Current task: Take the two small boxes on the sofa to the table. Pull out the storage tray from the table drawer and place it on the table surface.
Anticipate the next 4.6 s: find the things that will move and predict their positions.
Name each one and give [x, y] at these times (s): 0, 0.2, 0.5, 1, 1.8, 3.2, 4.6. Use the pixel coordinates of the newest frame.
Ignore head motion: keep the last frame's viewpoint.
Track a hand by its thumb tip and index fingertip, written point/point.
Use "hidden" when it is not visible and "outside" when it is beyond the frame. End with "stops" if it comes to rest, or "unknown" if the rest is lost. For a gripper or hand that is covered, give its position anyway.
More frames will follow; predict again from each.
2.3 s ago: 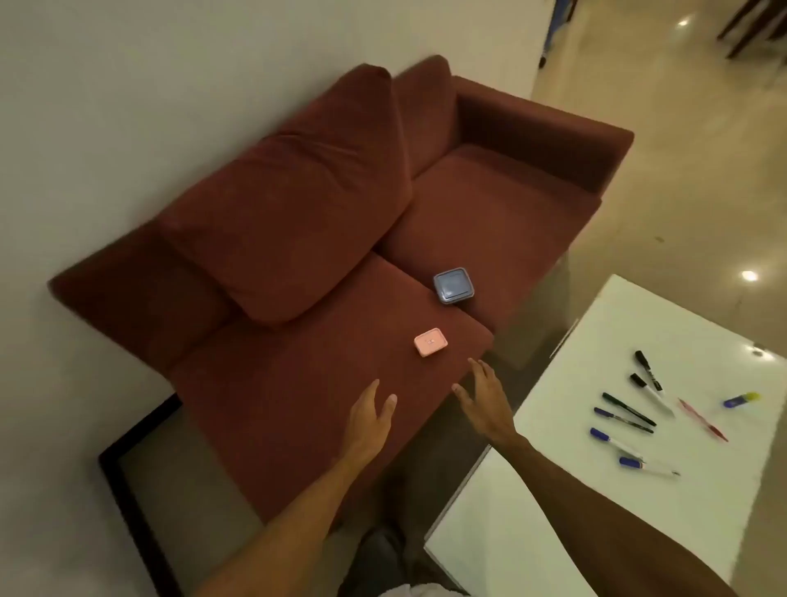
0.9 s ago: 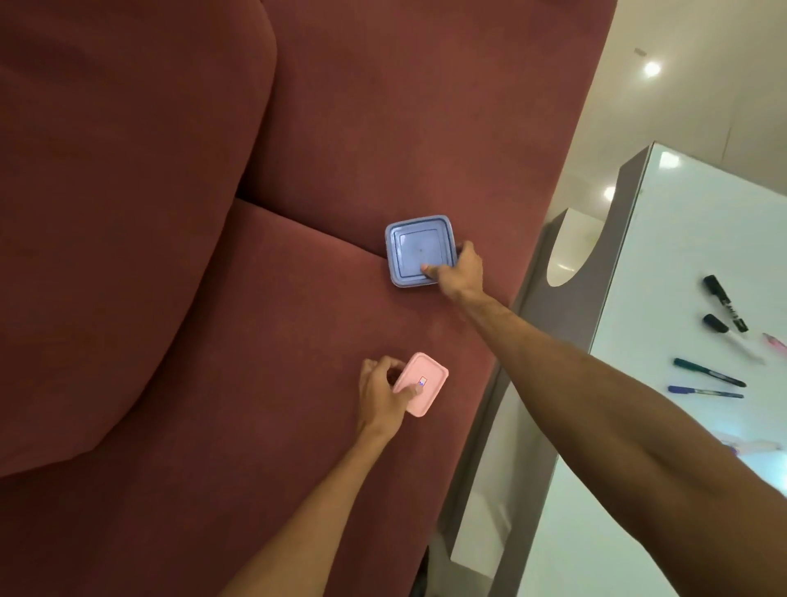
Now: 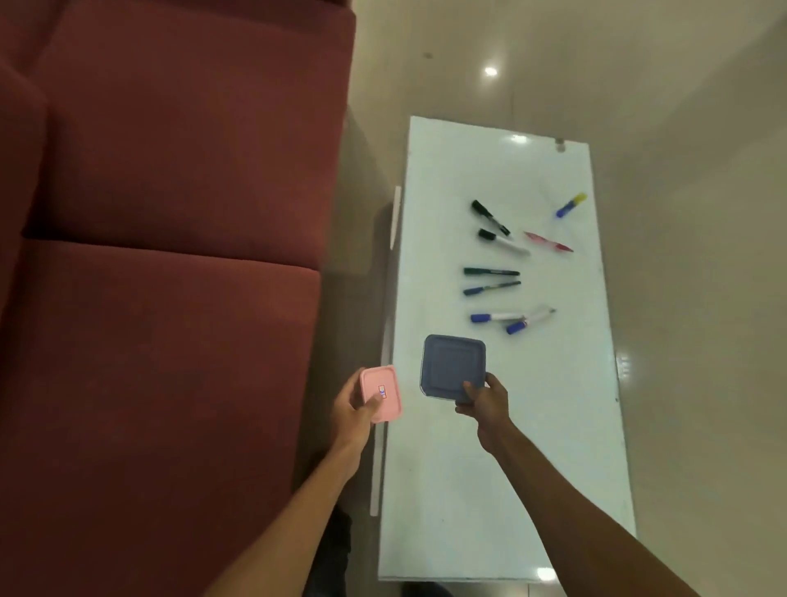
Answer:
small pink box: [381, 393] [428, 387] [443, 378] stops
square blue-lidded box: [453, 367] [489, 383] stops
gray perforated storage tray: hidden hidden hidden hidden hidden outside [554, 443]
left hand: [381, 399]/[365, 373] [430, 389]/[412, 365] [441, 384]/[421, 360] [496, 446]/[479, 413] [754, 539]/[718, 491] outside [568, 489]/[554, 509]
right hand: [466, 388]/[468, 379] [499, 402]/[501, 391] [498, 397]/[508, 386] [568, 455]/[568, 425] outside/[773, 457] outside [554, 406]/[540, 387]

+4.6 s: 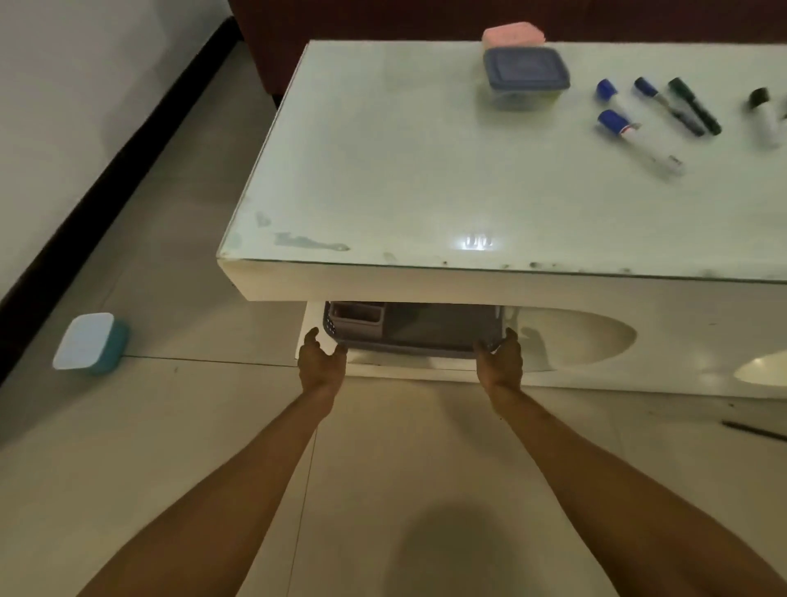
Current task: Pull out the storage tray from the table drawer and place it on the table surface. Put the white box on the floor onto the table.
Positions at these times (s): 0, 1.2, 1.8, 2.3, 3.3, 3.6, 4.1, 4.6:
gray perforated storage tray: [416, 330] [424, 424] [479, 298] [418, 160] [393, 144] stops
left hand: [348, 340]/[319, 327] [259, 549]/[269, 494] [235, 478]/[236, 387] [273, 216]/[277, 192] [199, 194]/[192, 192] [42, 270]/[48, 272] outside [58, 335]/[60, 339]
right hand: [475, 342]/[500, 331] [601, 537]/[582, 517] outside/[771, 375] [581, 207]/[567, 180] [513, 157]/[534, 149] [240, 236]/[265, 223] [21, 283]/[62, 277] [86, 338]/[115, 335]

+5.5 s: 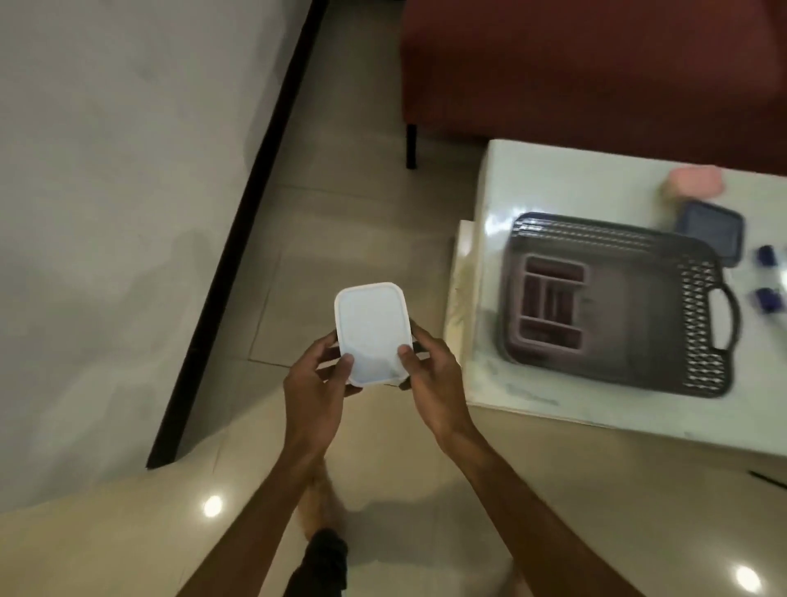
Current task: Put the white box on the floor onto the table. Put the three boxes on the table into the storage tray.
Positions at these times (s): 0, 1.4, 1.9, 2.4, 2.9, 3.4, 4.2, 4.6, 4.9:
square blue-lidded box: [712, 230] [712, 230] [712, 230] [734, 223] [700, 246] [660, 275] stops
white-lidded teal box: [374, 334] [782, 335] outside outside outside outside outside [773, 329] outside
left hand: [351, 355]/[342, 334] outside/[755, 314] [760, 221]/[738, 207] [714, 208]/[703, 198] [682, 237]/[663, 220] [634, 279]/[637, 261] outside/[772, 300] [784, 334]/[742, 313] outside/[751, 264]
right hand: [402, 344]/[407, 319] outside outside [778, 229]/[764, 228] [754, 248]/[740, 235] [696, 297]/[688, 281] outside outside outside

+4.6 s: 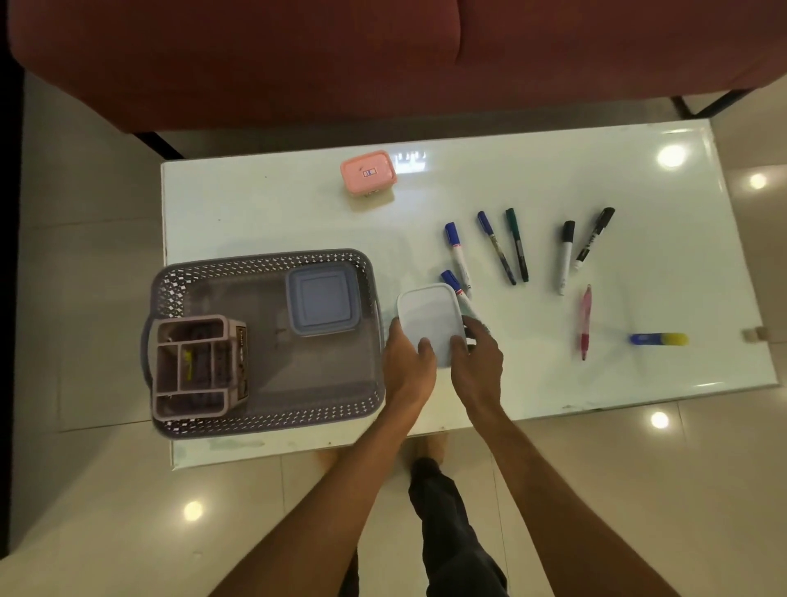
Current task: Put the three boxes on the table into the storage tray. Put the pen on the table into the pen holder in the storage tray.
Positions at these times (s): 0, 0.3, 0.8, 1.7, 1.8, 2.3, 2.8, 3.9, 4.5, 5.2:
small pink box: [368, 174] [368, 174] [368, 174] [368, 174] [368, 174] [368, 174] [319, 177] [207, 293] stops
white-lidded teal box: [432, 322] [390, 317] [314, 375] [327, 376] stops
left hand: [423, 334]/[402, 314] [373, 328]/[332, 298] [291, 391]/[279, 384] [295, 320]/[281, 307] [298, 283]/[289, 267] [326, 179]/[317, 180] [288, 184]/[285, 175] [169, 310]/[171, 298] [202, 318]/[200, 296] [469, 296]/[455, 284]
right hand: [456, 329]/[461, 316] [424, 309]/[429, 290] [345, 358]/[324, 338] [353, 307]/[348, 286] [358, 272]/[353, 254] [382, 166]/[400, 157] [348, 169]/[347, 160] [229, 295]/[236, 292] [247, 308]/[253, 302] [499, 276]/[501, 271]

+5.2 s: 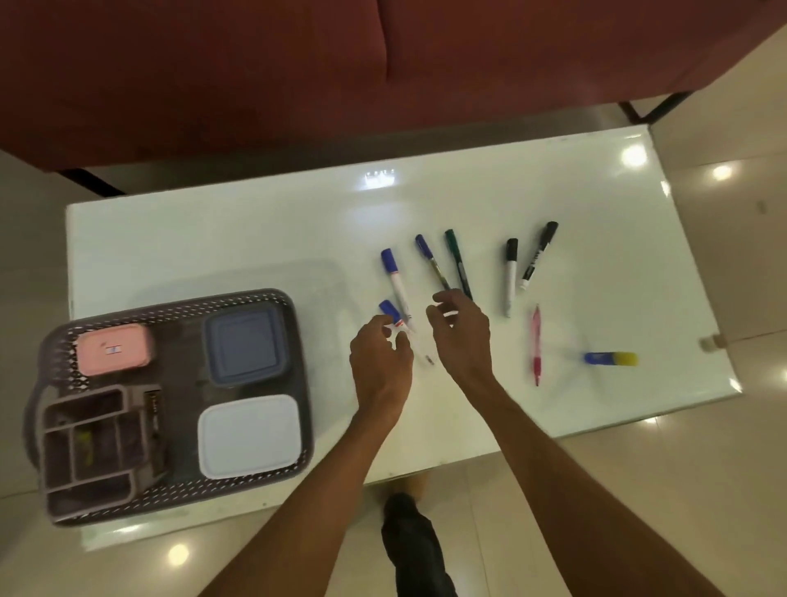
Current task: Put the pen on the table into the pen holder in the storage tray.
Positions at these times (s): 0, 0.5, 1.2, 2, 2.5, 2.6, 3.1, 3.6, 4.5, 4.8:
blue-capped white marker: [406, 332] [404, 332] [315, 324] outside [35, 416] stops
blue-capped white marker: [396, 281] [395, 275] [360, 299] [41, 388] [105, 389] [106, 388] [98, 391] stops
black-capped white marker: [510, 276] [510, 276] [510, 276] [510, 276] [510, 276] [510, 276] [510, 276] [510, 276] [506, 258] [463, 268]
black marker: [539, 254] [539, 254] [539, 254] [539, 254] [539, 254] [539, 254] [539, 254] [539, 254] [536, 262] [497, 275]
left hand: [403, 330]/[389, 317] [392, 301]/[368, 309] [312, 292]/[291, 280] outside [39, 412]/[17, 404] [41, 413]/[17, 403] [38, 413]/outside [394, 306]/[386, 282] [511, 260]/[493, 251] [469, 269]/[457, 259]
right hand: [434, 306]/[437, 300] [393, 291]/[404, 272] [354, 307]/[356, 277] [18, 406]/[25, 372] [94, 406]/[98, 380] [100, 405]/[100, 379] [147, 388]/[162, 348] [466, 295]/[474, 278] [537, 267]/[545, 255] [495, 278]/[502, 260]

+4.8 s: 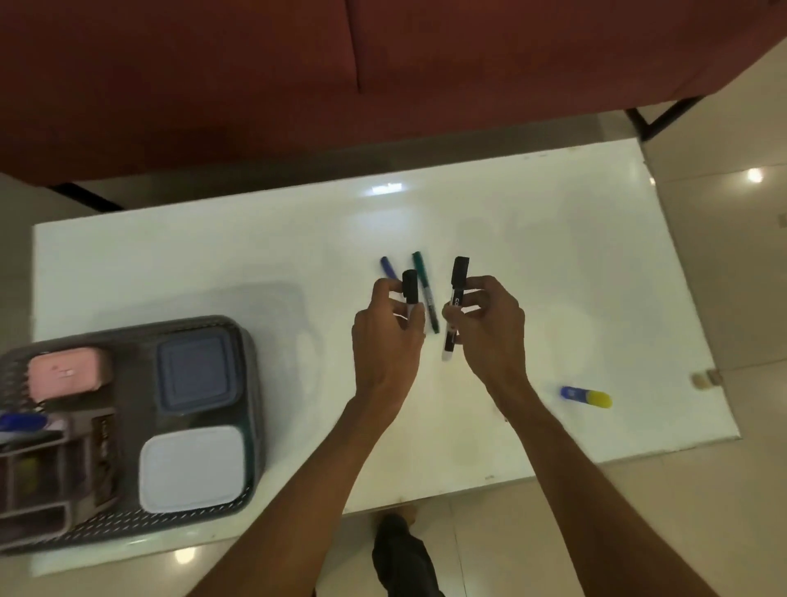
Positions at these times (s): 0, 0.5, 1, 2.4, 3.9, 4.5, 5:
black-capped white marker: [411, 302] outside outside outside hidden hidden hidden
black marker: [455, 306] [130, 413] outside hidden hidden hidden hidden
thin blue pen: [389, 270] [389, 270] [389, 270] [389, 270] outside outside outside
thin green pen: [425, 292] [425, 292] [425, 292] [425, 292] outside outside outside
left hand: [419, 302]/[407, 290] [46, 457]/[15, 431] outside [351, 347]/[341, 322] outside outside outside
right hand: [450, 310]/[459, 290] [122, 430]/[114, 399] outside [389, 341]/[401, 323] outside outside outside

